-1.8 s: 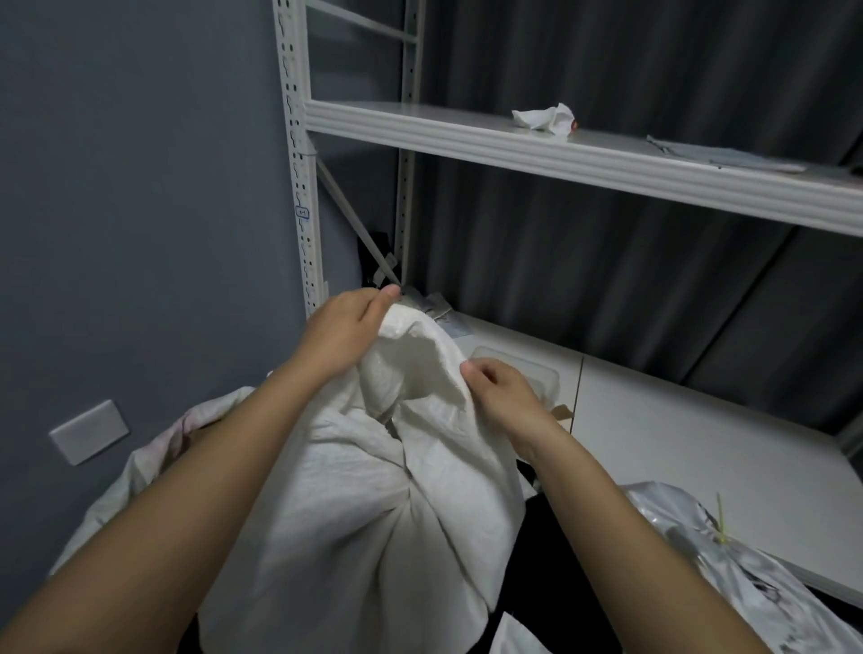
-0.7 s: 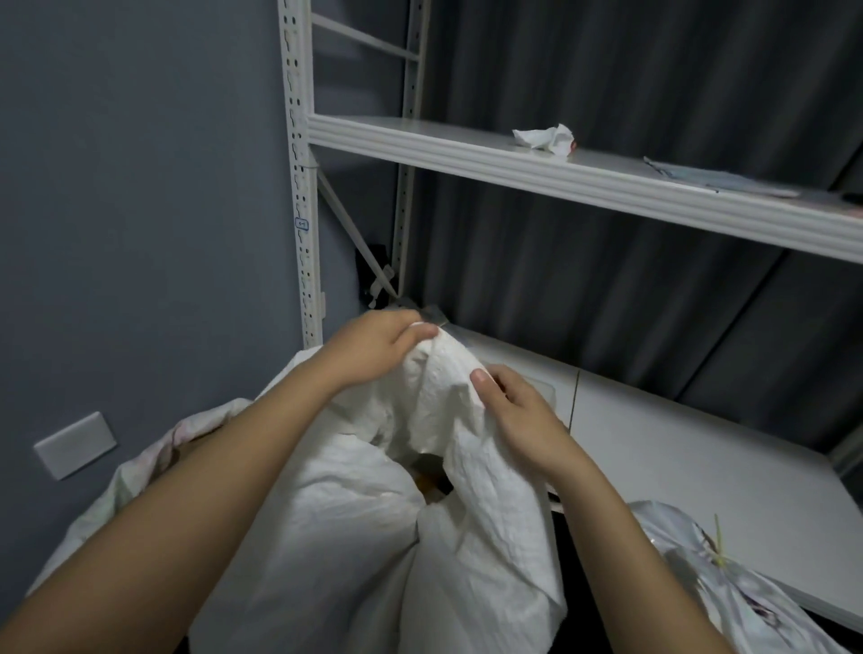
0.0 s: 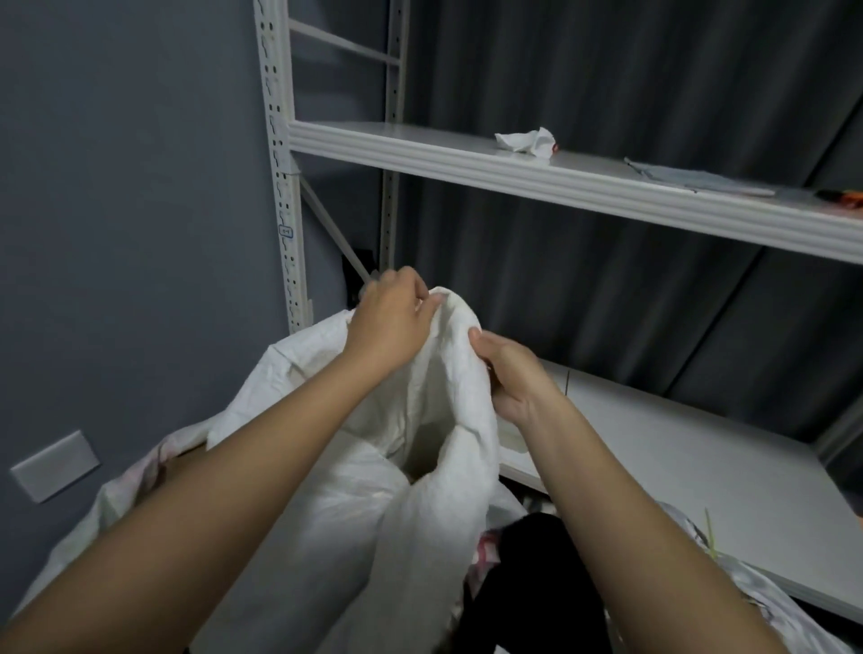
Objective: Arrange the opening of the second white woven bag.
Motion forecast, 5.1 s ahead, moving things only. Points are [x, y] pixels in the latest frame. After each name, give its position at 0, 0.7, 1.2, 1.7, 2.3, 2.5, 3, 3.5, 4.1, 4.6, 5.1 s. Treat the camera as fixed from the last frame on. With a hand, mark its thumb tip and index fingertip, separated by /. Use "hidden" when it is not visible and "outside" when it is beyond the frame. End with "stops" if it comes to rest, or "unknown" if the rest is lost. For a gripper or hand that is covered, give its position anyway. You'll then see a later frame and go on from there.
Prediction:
white woven bag with red and blue print: [371, 492] [391, 466] [400, 459] [402, 455] [433, 437] [434, 429] [459, 432] [457, 448] [458, 458] [469, 452] [475, 452]
left hand: [439, 289]/[420, 298] [454, 303]/[448, 323] [448, 312]/[441, 325] [450, 317]/[449, 328] [451, 330]/[442, 324] [424, 294]/[424, 277] [491, 317]/[479, 306] [479, 335]/[463, 334] [481, 349]/[469, 334] [471, 368]/[463, 320] [477, 311]/[475, 301]
right hand: [463, 337]/[450, 340] [454, 319]/[443, 314] [453, 321]/[447, 313] [444, 325]/[448, 313] [479, 305]/[482, 305] [499, 302]/[512, 300] [507, 314]/[489, 305] [515, 329]/[503, 321] [508, 342]/[494, 333] [515, 335]/[516, 356] [530, 325]/[518, 343]

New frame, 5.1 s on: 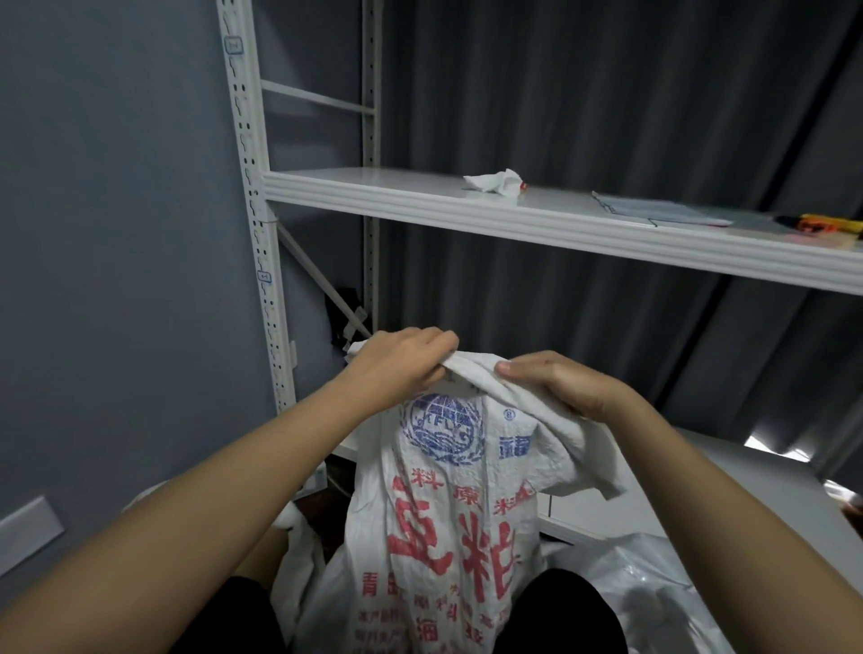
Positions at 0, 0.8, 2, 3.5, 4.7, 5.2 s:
white woven bag with red and blue print: [448, 506] [439, 504] [428, 517] [408, 576] [404, 599] [405, 614]
left hand: [445, 356]/[443, 346] [462, 359]/[437, 325] [440, 404]/[425, 353] [342, 429]/[349, 439] [353, 416]/[342, 449] [378, 416]/[374, 451]
right hand: [496, 369]/[488, 386] [482, 357]/[483, 369] [454, 390]/[448, 388] [361, 470]/[370, 450] [372, 484]/[401, 465] [375, 431]/[392, 463]

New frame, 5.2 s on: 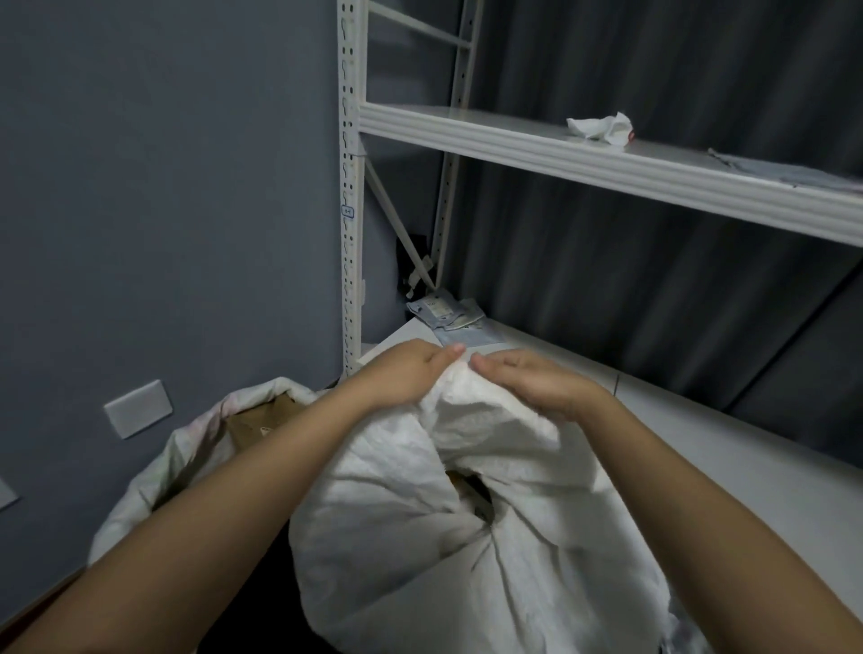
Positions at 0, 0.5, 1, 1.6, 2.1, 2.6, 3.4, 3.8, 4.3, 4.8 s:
white woven bag with red and blue print: [475, 523] [466, 528] [464, 539] [454, 533] [431, 543] [416, 499] [458, 454] [467, 455] [480, 446] [504, 447]
left hand: [465, 345]/[453, 380] [449, 333]/[426, 368] [489, 356]/[467, 381] [496, 333]/[477, 354] [519, 373]/[474, 382] [510, 329]/[495, 335] [539, 293]/[551, 310] [515, 350]/[501, 355] [490, 316]/[492, 303] [530, 327]/[541, 317]
right hand: [465, 357]/[472, 393] [477, 374]/[492, 405] [483, 398]/[495, 402] [500, 376]/[500, 399] [526, 375]/[512, 410] [544, 381]/[527, 386] [510, 335]/[514, 334] [529, 336]/[532, 295] [553, 318]/[555, 325] [573, 353]/[571, 329]

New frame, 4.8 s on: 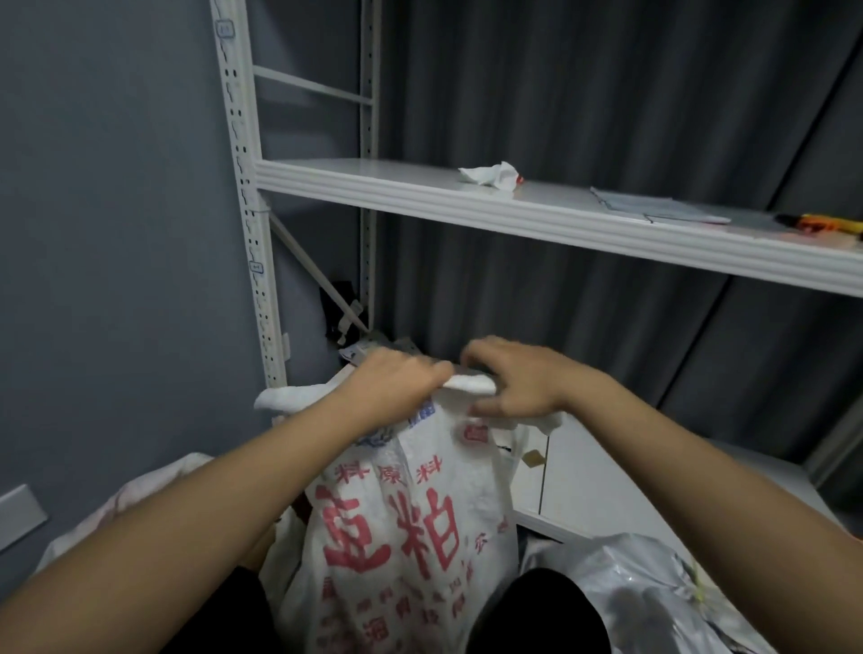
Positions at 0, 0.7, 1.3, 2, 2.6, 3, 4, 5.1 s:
white woven bag with red and blue print: [411, 512] [416, 527] [411, 519] [413, 522] [393, 528] [389, 536] [393, 571] [368, 582]
left hand: [429, 378]/[440, 366] [428, 409]/[423, 400] [431, 426]/[417, 408] [433, 437]/[412, 440] [369, 398]/[373, 395] [407, 402]/[413, 404] [368, 401]/[360, 417] [311, 448]/[307, 470]
right hand: [471, 402]/[468, 376] [466, 417]/[449, 391] [454, 426]/[448, 417] [461, 456]/[449, 433] [454, 436]/[467, 459] [447, 441]/[461, 432] [395, 503]/[400, 501] [352, 484]/[363, 479]

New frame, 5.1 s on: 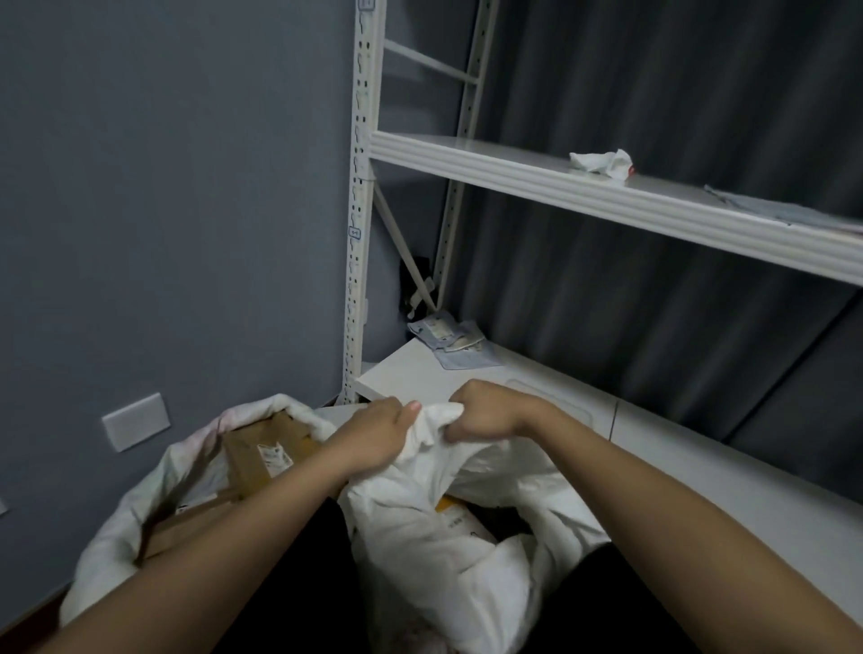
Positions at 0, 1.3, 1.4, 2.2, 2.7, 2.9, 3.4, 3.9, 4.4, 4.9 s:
white woven bag with red and blue print: [458, 526] [429, 567] [427, 569] [421, 577] [421, 567] [418, 562] [442, 548] [451, 489] [465, 483] [461, 484]
left hand: [417, 398]/[405, 419] [436, 390]/[407, 427] [429, 384]/[398, 417] [472, 393]/[447, 412] [480, 366]/[446, 403] [502, 400]/[477, 419] [519, 396]/[488, 406] [542, 377]/[522, 392] [544, 352]/[544, 376] [543, 369]/[549, 370]
right hand: [450, 437]/[461, 434] [445, 448]/[453, 440] [442, 451]/[469, 449] [489, 416]/[478, 442] [492, 414]/[483, 428] [502, 422]/[482, 439] [537, 418]/[515, 427] [533, 371]/[523, 367] [555, 379]/[537, 372] [544, 390]/[541, 378]

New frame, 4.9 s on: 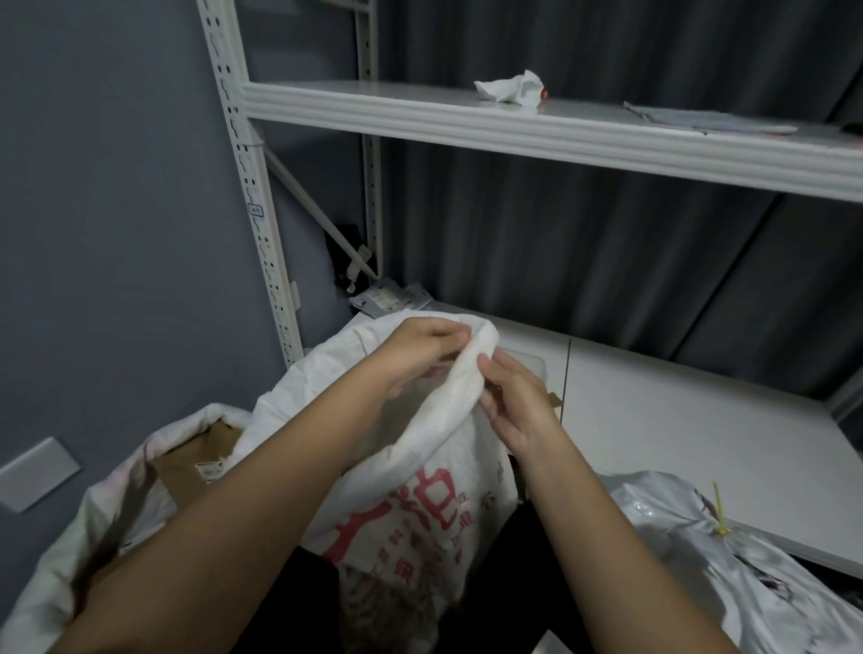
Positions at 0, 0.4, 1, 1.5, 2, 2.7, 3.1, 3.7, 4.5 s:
white woven bag with red and blue print: [398, 479] [390, 475] [381, 496] [401, 499] [415, 491] [419, 499] [417, 499] [417, 508] [403, 507]
left hand: [468, 338]/[476, 337] [454, 350]/[467, 353] [448, 401]/[445, 395] [419, 382]/[419, 357] [440, 397]/[437, 375] [388, 434]/[380, 432] [439, 432]/[429, 431] [413, 448]/[419, 422] [349, 385]/[337, 376]
right hand: [474, 360]/[472, 346] [456, 368]/[453, 361] [444, 408]/[447, 389] [471, 380]/[492, 364] [469, 408]/[449, 385] [476, 419]/[484, 431] [476, 434]/[486, 444] [416, 459]/[420, 426] [400, 464]/[437, 467]

